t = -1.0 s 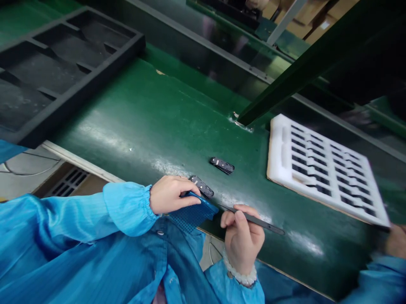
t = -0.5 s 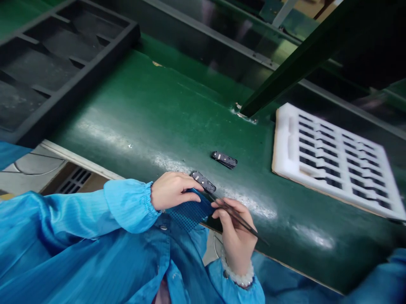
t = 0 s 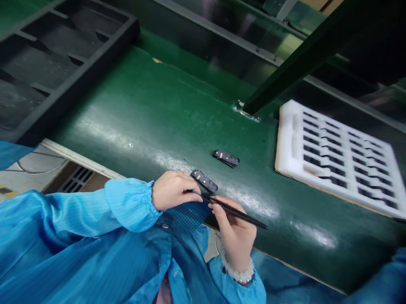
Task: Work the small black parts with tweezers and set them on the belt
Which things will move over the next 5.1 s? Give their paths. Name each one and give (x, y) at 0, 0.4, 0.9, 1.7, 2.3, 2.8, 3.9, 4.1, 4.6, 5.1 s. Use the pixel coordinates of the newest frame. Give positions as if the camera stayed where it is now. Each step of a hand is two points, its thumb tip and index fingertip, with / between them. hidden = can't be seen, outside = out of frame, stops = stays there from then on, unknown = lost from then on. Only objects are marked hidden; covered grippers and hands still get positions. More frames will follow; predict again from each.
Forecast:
black tweezers: (236, 212) (237, 213) (248, 201) (246, 198) (245, 206) (257, 212) (248, 170) (241, 170) (292, 143) (388, 160)
small black part with silver band: (226, 158) (226, 158) (226, 158) (226, 158) (226, 158) (226, 158) (244, 158) (239, 158) (240, 163) (240, 163)
left hand: (204, 198)/(199, 198) (205, 198)/(198, 198) (204, 200)/(199, 198) (203, 200)/(198, 198) (203, 200)/(198, 197) (204, 200)/(198, 198) (202, 202)/(195, 198) (199, 200)/(194, 196) (204, 201)/(196, 198) (202, 190)/(198, 190)
right hand: (214, 206)/(214, 199) (214, 205)/(213, 201) (229, 191)/(228, 191) (227, 189)/(226, 189) (223, 195)/(225, 192) (231, 197)/(235, 194) (244, 167)/(242, 161) (237, 166)/(235, 161) (286, 140)/(290, 138) (331, 152)/(350, 148)

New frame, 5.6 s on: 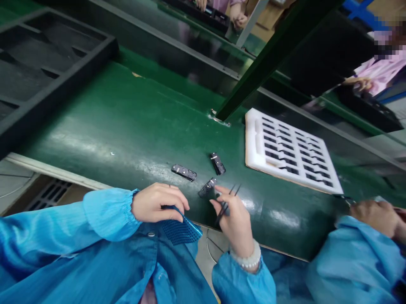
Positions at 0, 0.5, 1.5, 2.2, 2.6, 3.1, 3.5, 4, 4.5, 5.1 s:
black tweezers: (226, 205) (217, 198) (210, 201) (226, 215) (218, 213) (215, 210) (218, 210) (221, 199) stops
blue dotted sticker sheet: (181, 229) (185, 224) (192, 237) (181, 215) (177, 219) (176, 219) (177, 218) (179, 221) stops
small black part: (208, 187) (202, 189) (197, 193) (186, 187) stops
left hand: (187, 217)/(184, 219) (190, 211)/(185, 213) (199, 232)/(194, 227) (188, 205)/(183, 204) (187, 201)/(183, 202) stops
right hand: (213, 201)/(214, 200) (209, 193)/(209, 193) (204, 195)/(204, 200) (212, 212)/(211, 203) (200, 211)/(200, 202) (199, 209)/(198, 202) (202, 208)/(201, 203) (206, 195)/(206, 193) stops

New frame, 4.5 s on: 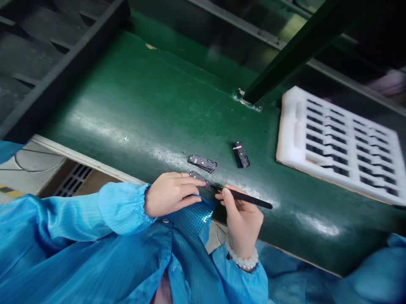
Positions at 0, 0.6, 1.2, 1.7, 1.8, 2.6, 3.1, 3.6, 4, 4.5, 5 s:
black tweezers: (242, 196) (241, 198) (236, 206) (236, 209) (233, 209) (227, 219) (219, 197) (210, 194) (217, 195) (258, 157) (253, 151)
blue dotted sticker sheet: (193, 216) (194, 216) (193, 216) (193, 217) (193, 217) (193, 217) (190, 221) (189, 227) (187, 226) (185, 225) (189, 222)
small black part: (202, 181) (202, 181) (202, 181) (202, 181) (202, 181) (202, 181) (198, 183) (198, 183) (203, 185) (243, 155) (245, 148)
left hand: (202, 198)/(195, 196) (203, 197)/(196, 196) (203, 198)/(196, 196) (203, 198)/(196, 196) (203, 196)/(196, 196) (203, 198)/(196, 196) (198, 206)/(197, 203) (195, 215)/(192, 215) (195, 219)/(191, 214) (194, 218)/(190, 213) (192, 213)/(189, 213)
right hand: (223, 190)/(223, 187) (223, 192)/(221, 189) (218, 199)/(219, 192) (220, 199)/(218, 193) (218, 201)/(217, 193) (216, 207)/(212, 197) (209, 196)/(212, 182) (208, 194)/(203, 182) (210, 195)/(213, 184) (241, 160)/(261, 149) (247, 154)/(249, 141)

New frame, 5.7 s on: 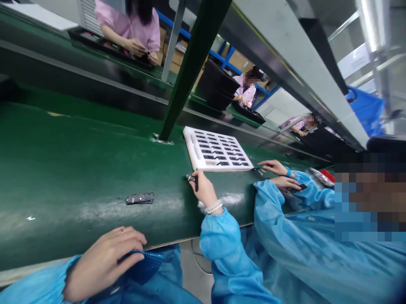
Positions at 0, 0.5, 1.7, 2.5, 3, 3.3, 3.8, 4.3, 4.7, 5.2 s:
black tweezers: (196, 181) (218, 164) (212, 161) (156, 198) (187, 202) (184, 209) (180, 210) (175, 214) (174, 213) (176, 210)
blue dotted sticker sheet: (145, 265) (144, 263) (146, 264) (142, 267) (139, 237) (143, 234) (143, 234) (141, 236) stops
small black part with silver band: (191, 179) (211, 160) hidden hidden hidden hidden hidden hidden hidden hidden
small black part: (140, 199) (140, 199) (140, 199) (140, 198) (148, 194) stops
small black part: (191, 177) (211, 159) hidden hidden hidden hidden hidden hidden hidden hidden
left hand: (142, 253)/(143, 252) (143, 252)/(142, 254) (143, 251)/(142, 254) (144, 252)/(142, 254) (143, 220)/(142, 223) (146, 217)/(145, 218) (146, 221)/(148, 209) (144, 217)/(147, 214) (144, 216)/(146, 218) (144, 217)/(146, 219)
right hand: (191, 182)/(190, 177) (213, 163)/(213, 161) (206, 164)/(204, 161) (149, 200)/(145, 196) (179, 196)/(177, 187) (176, 206)/(171, 202) (167, 211)/(168, 204) (160, 218)/(160, 212) (159, 217)/(158, 212) (161, 214)/(160, 212)

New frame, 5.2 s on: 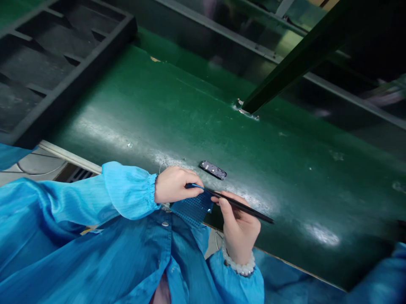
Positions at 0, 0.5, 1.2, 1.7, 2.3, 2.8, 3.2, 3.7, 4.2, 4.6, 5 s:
black tweezers: (241, 206) (237, 204) (239, 205) (239, 204) (238, 205) (244, 204) (257, 191) (255, 190) (261, 198) (258, 198) (244, 211)
right hand: (221, 198)/(219, 194) (218, 199)/(217, 194) (218, 199)/(218, 193) (219, 199)/(219, 193) (218, 199)/(218, 193) (224, 196)/(225, 192) (237, 182)/(239, 179) (235, 183)/(237, 177) (238, 189)/(241, 183) (237, 189)/(239, 184) (220, 202)/(220, 197)

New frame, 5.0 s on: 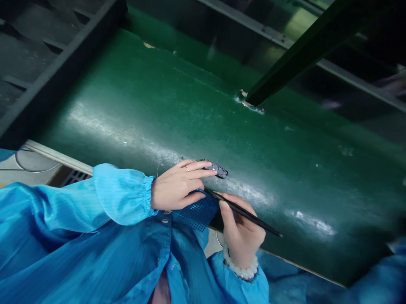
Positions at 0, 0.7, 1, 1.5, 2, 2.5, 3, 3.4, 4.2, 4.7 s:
black tweezers: (246, 214) (235, 222) (274, 215) (233, 181) (258, 181) (292, 205) (256, 213) (242, 203) (255, 194) (251, 189)
small black part: (215, 169) (215, 169) (215, 169) (210, 171) (240, 168) (225, 167) stops
left hand: (204, 193)/(200, 194) (203, 193)/(199, 194) (204, 194)/(201, 194) (201, 185)/(199, 186) (201, 185)/(200, 186) (203, 193)/(200, 193) (202, 192)/(198, 193) stops
right hand: (220, 204)/(221, 199) (213, 211)/(213, 203) (246, 197)/(244, 194) (220, 179)/(219, 172) (243, 178)/(246, 173) (292, 195)/(267, 197) (233, 208)/(234, 200) (220, 199)/(221, 191) (234, 188)/(235, 185) (231, 183)/(232, 180)

